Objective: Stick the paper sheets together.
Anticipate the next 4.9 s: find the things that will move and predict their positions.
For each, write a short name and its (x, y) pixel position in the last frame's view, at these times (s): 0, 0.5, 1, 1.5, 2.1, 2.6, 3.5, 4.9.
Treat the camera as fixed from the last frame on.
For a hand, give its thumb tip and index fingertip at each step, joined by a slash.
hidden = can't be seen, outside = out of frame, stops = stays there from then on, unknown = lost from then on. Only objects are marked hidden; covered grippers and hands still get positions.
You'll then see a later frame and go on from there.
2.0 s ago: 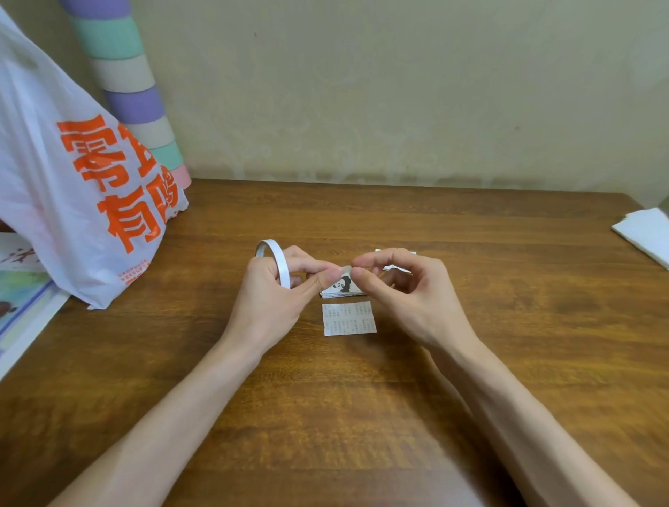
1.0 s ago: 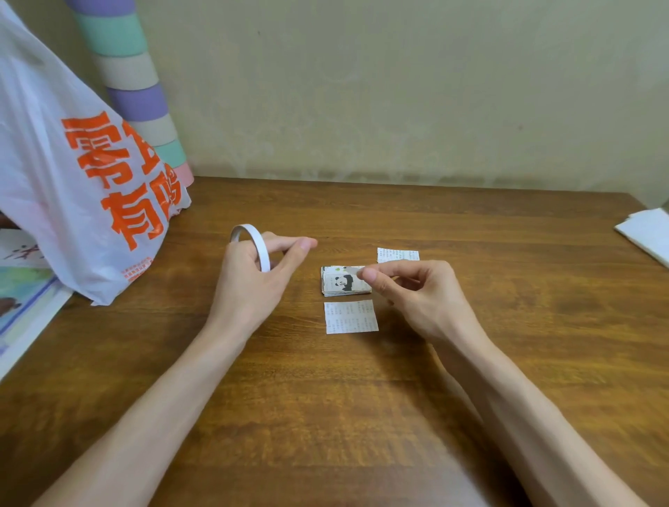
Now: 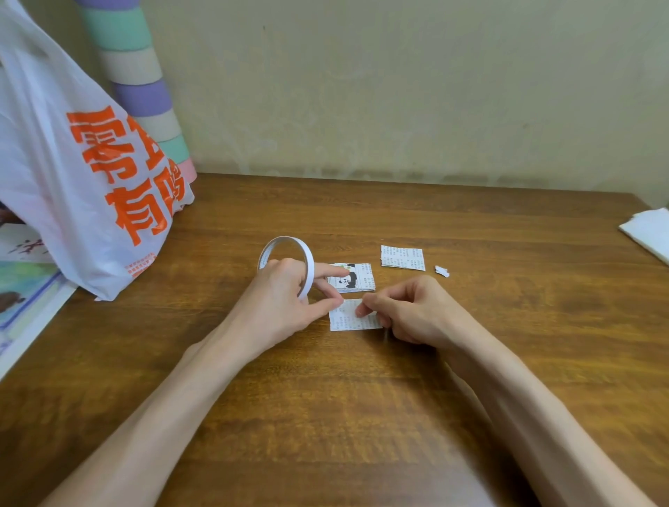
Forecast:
white tape roll: (286, 266) (288, 270) (290, 272) (288, 274) (289, 275) (287, 276) stops
left hand: (340, 298)/(351, 273) (340, 305)/(349, 283) (348, 307)/(353, 280) (342, 300)/(348, 283) (351, 308)/(348, 284) (351, 308)/(346, 286) (351, 306)/(345, 288) (344, 308)/(345, 293)
right hand: (366, 295)/(360, 317) (366, 296)/(359, 316) (365, 297)/(360, 320) (374, 301)/(363, 321) (360, 312)/(360, 325) (368, 309)/(360, 323) (362, 307)/(364, 315) (365, 302)/(366, 318)

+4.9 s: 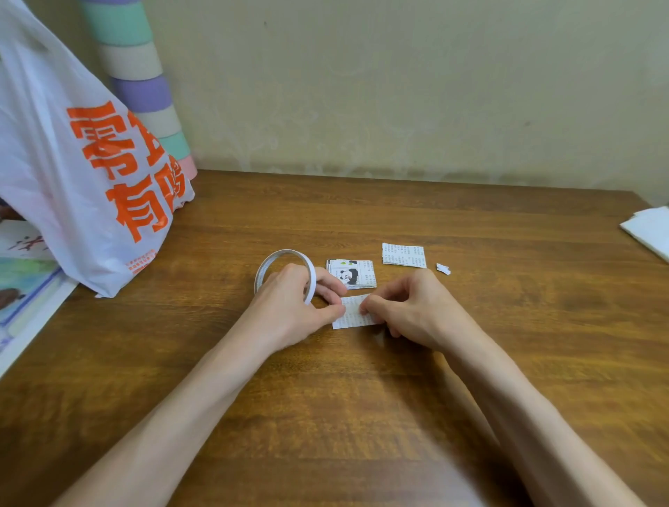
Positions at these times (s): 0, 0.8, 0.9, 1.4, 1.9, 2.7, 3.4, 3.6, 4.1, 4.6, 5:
right hand: (366, 299)/(367, 315) (373, 292)/(362, 313) (373, 292)/(362, 313) (371, 292)/(361, 312) (372, 291)/(362, 309) (371, 294)/(361, 314) (370, 293)/(361, 312) (371, 294)/(362, 314) (381, 293)/(372, 311) (355, 304)/(366, 310) (359, 301)/(369, 312)

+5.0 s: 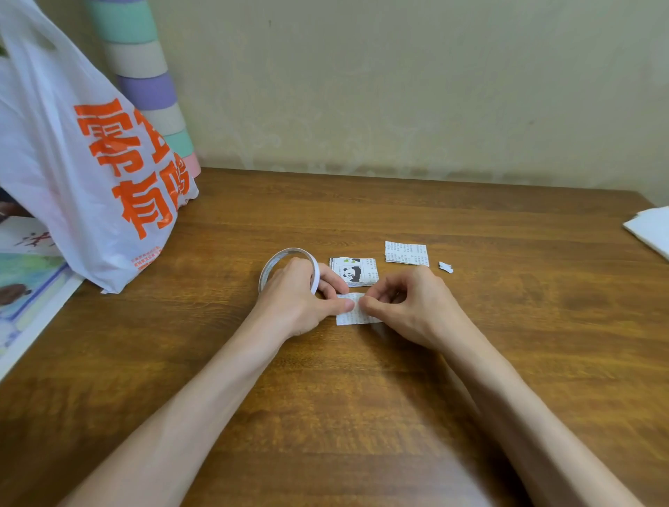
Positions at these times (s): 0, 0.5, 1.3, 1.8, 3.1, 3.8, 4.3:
left hand: (356, 301)/(347, 292) (355, 311)/(350, 296) (354, 311)/(350, 297) (354, 310)/(351, 297) (355, 310)/(349, 300) (357, 317)/(352, 297) (359, 317)/(353, 293)
right hand: (362, 299)/(372, 309) (364, 300)/(374, 309) (359, 300)/(368, 309) (357, 305)/(371, 309) (362, 304)/(372, 297) (372, 303)/(357, 303) (372, 303)/(347, 305)

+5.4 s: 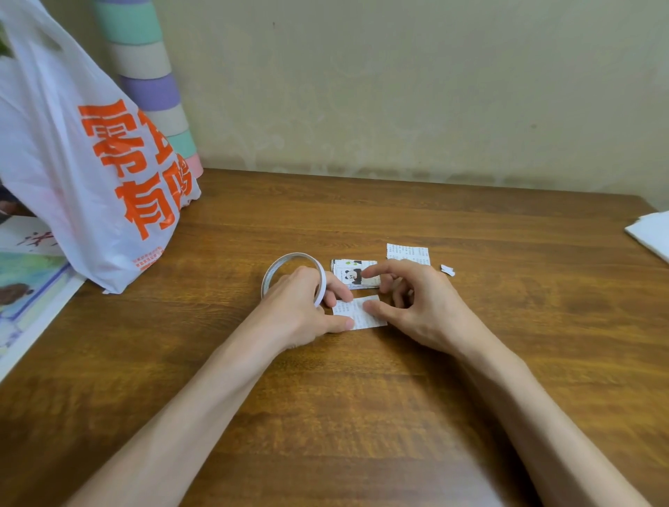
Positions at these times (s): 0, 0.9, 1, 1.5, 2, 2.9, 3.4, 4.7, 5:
white tape roll: (294, 279) (289, 277) (289, 277) (288, 277) (273, 250) (283, 254) (284, 261) (270, 260) (273, 260)
small paper sheet with panda picture and text: (355, 274) (353, 273) (350, 266) (352, 267) (353, 267) (359, 286) (362, 293) (358, 312) (357, 313)
left hand: (356, 321)/(352, 298) (353, 325)/(347, 302) (353, 326)/(347, 303) (354, 324)/(347, 301) (344, 281)/(333, 251) (344, 268)/(338, 276) (351, 278)/(340, 286) (328, 293)/(332, 283) (331, 293)/(334, 284)
right hand: (366, 304)/(364, 280) (363, 280)/(373, 278) (362, 282)/(372, 269) (369, 274)/(372, 278) (372, 265)/(374, 266) (375, 279)/(375, 275) (376, 276)/(381, 291) (369, 297)/(379, 299) (369, 298)/(379, 300)

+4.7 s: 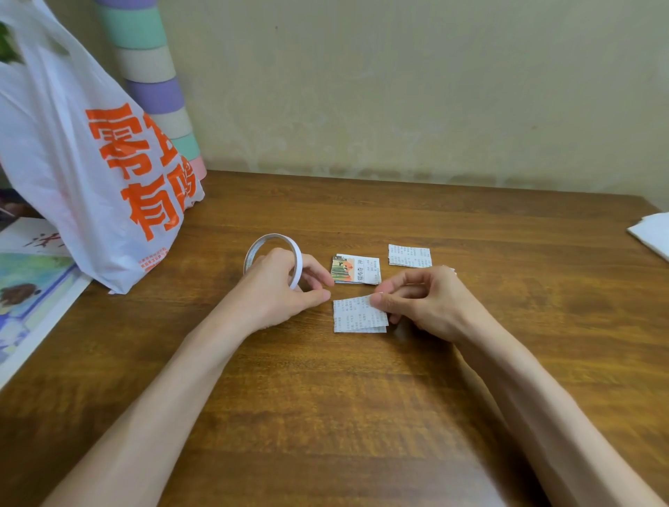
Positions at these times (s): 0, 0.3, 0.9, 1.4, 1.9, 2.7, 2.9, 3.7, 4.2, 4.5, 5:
white tape roll: (273, 260) (276, 261) (288, 271) (287, 273) (289, 275) (294, 262) (298, 263) (299, 261) (298, 259) (296, 260) (323, 253)
small paper sheet with panda picture and text: (360, 313) (359, 313) (360, 316) (358, 318) (359, 316) (359, 277) (362, 274) (364, 271) (362, 267) (356, 263) (417, 243)
left hand: (330, 293)/(334, 283) (333, 294)/(336, 285) (344, 309)/(348, 305) (350, 316)/(350, 301) (352, 323)/(350, 297) (350, 272)/(352, 277) (353, 269)/(352, 297) (358, 268)/(357, 283) (356, 263)/(353, 265) (349, 260)/(344, 262) (352, 266)/(367, 267)
right hand: (371, 297)/(381, 300) (370, 298)/(381, 300) (369, 300)/(379, 302) (347, 309)/(374, 294) (376, 306)/(377, 289) (360, 279)/(364, 275) (365, 270)/(371, 287) (372, 262)/(369, 285) (362, 270)/(384, 287) (371, 266)/(377, 273) (435, 239)/(442, 241)

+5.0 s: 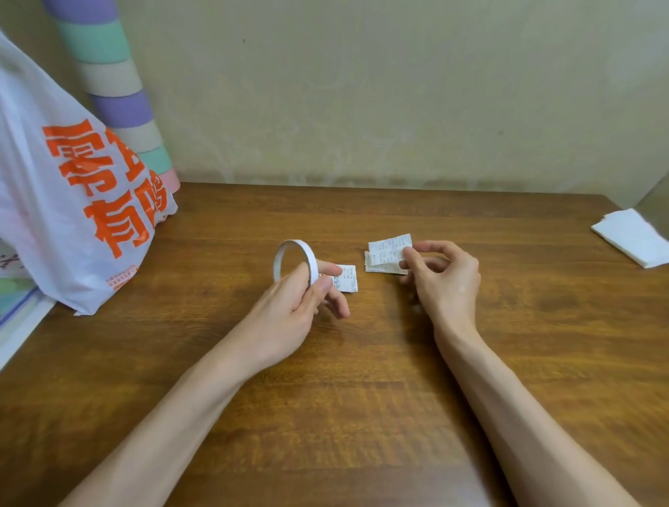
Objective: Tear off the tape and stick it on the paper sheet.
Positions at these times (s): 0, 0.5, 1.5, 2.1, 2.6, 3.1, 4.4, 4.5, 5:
white tape roll: (296, 263) (313, 258) (328, 262) (325, 261) (321, 262) (323, 269) (299, 279) (289, 276) (256, 259)
small paper sheet with panda picture and text: (390, 249) (377, 258) hidden hidden hidden hidden hidden hidden hidden
small piece of white tape: hidden hidden hidden hidden hidden hidden (351, 250) (348, 249) (321, 239)
left hand: (325, 275)/(341, 275) (338, 277)/(351, 291) (332, 274)/(333, 293) (324, 265)/(325, 297) (323, 270)/(327, 300) (327, 273)/(329, 299) (320, 248)/(365, 293) (309, 239)/(351, 291) (316, 248)/(321, 251)
right hand: (408, 245)/(415, 246) (358, 254)/(351, 234) (350, 274)/(345, 268) (339, 273)/(342, 266) (333, 279)/(338, 272) (339, 275)/(340, 281) (364, 251)/(353, 257) (369, 248)/(350, 255) (374, 246)/(330, 245)

